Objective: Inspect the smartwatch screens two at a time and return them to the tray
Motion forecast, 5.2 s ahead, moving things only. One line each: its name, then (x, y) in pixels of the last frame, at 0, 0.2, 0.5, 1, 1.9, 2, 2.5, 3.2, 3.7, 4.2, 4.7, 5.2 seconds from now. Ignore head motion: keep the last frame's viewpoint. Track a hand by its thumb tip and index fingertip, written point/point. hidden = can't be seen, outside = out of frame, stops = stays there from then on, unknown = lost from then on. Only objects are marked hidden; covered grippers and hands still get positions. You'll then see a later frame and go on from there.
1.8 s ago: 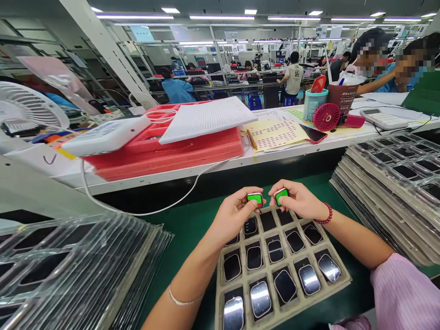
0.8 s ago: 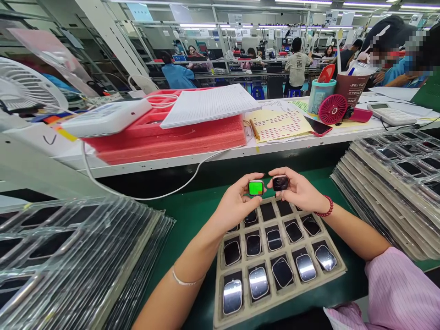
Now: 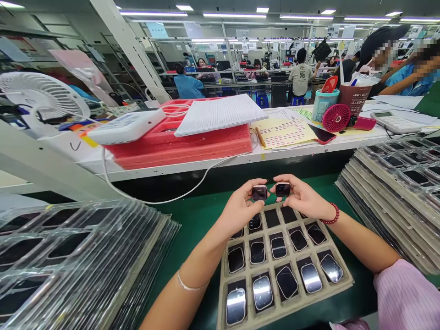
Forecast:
square smartwatch body: (283, 190) (283, 188) (285, 184) (288, 178) (285, 190) (285, 189) (287, 189) (289, 186) (285, 182) (287, 186) stops
left hand: (266, 203)/(267, 182) (266, 204)/(265, 180) (270, 200)/(265, 178) (263, 192)/(263, 178) (269, 203)/(271, 185) (270, 200)/(272, 186) (270, 200)/(272, 188) (267, 208)/(274, 185) (267, 200)/(268, 180) (268, 201)/(271, 183) (271, 198)/(272, 184) (268, 202)/(271, 184)
right hand: (285, 204)/(274, 183) (281, 203)/(275, 178) (281, 197)/(277, 173) (288, 183)/(278, 174) (282, 200)/(275, 186) (281, 198)/(275, 186) (282, 198)/(276, 186) (285, 195)/(279, 181) (285, 195)/(275, 178) (287, 195)/(276, 182) (286, 197)/(276, 182) (286, 193)/(277, 182)

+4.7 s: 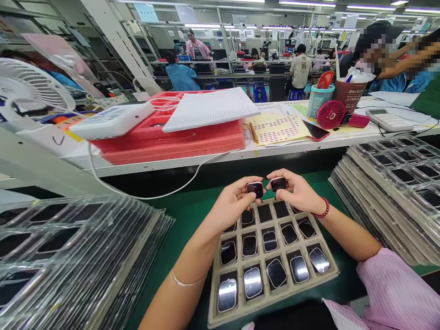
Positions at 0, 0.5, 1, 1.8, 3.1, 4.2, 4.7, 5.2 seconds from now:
square smartwatch body: (255, 190) (255, 190) (255, 190) (255, 189) (240, 181) (254, 192) stops
square smartwatch body: (278, 184) (277, 184) (278, 184) (278, 185) (288, 267) (278, 189) (283, 182) (289, 175)
left hand: (261, 195)/(263, 181) (258, 199)/(262, 181) (258, 198)/(262, 180) (260, 199)/(262, 179) (248, 193)/(243, 169) (261, 190)/(262, 183) unknown
right hand: (277, 194)/(267, 179) (276, 190)/(267, 180) (276, 189)/(268, 181) (276, 195)/(267, 183) (320, 287)/(271, 249) (273, 188)/(267, 181) unknown

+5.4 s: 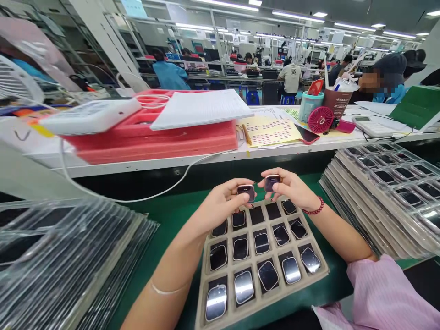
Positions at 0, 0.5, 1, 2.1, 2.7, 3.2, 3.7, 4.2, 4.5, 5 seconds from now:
square smartwatch body: (246, 192) (246, 192) (248, 187) (248, 187) (241, 179) (241, 187) (258, 213) stops
square smartwatch body: (272, 183) (270, 186) (268, 185) (267, 188) (266, 189) (270, 187) (278, 188) (276, 202) (274, 211) (274, 211)
left hand: (255, 195)/(254, 184) (257, 198)/(255, 187) (254, 196)/(255, 177) (243, 185)/(252, 175) (234, 178)/(244, 169) (250, 193)/(247, 180) (264, 209)/(261, 207) (94, 160)/(155, 142) (110, 174)/(178, 157) (115, 178)/(174, 160)
right hand: (267, 187)/(260, 176) (268, 195)/(258, 180) (271, 197)/(258, 175) (272, 192)/(260, 179) (273, 193)/(260, 179) (268, 194)/(259, 180) (272, 192)/(270, 193) (242, 230)/(233, 213) (135, 320)/(149, 231) (146, 296)/(155, 233)

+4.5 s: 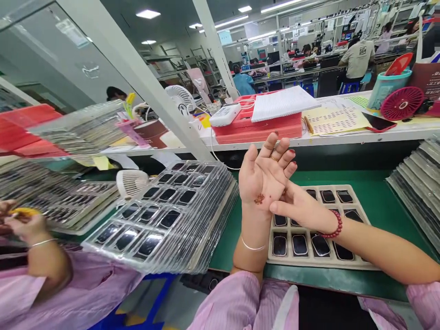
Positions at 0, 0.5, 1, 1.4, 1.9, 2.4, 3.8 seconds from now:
square smartwatch body: (280, 219) (280, 219) (280, 219) (280, 219) (280, 219) (286, 202) (305, 172)
square smartwatch body: (344, 195) (344, 195) (344, 195) (344, 195) (344, 195) (332, 184) (324, 170)
left hand: (254, 138)/(279, 132) (253, 141)/(275, 135) (273, 148)/(283, 137) (282, 152)/(291, 143) (297, 189)/(297, 191) (293, 201)/(288, 197) (310, 179)/(311, 165)
right hand: (264, 209)/(257, 177) (261, 206)/(258, 180) (287, 211)/(274, 207) (285, 211)/(273, 207) (344, 182)/(343, 188) (327, 185)/(333, 180) (324, 178)/(315, 162)

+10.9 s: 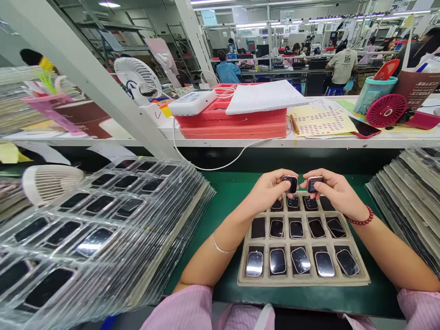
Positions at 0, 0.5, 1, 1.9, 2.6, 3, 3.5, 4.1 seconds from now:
left hand: (292, 184)/(298, 178) (291, 185)/(298, 180) (293, 186)/(303, 178) (296, 189)/(296, 173) (297, 189)/(296, 172) (296, 186)/(295, 174) (285, 194)/(294, 169) (296, 189)/(295, 174)

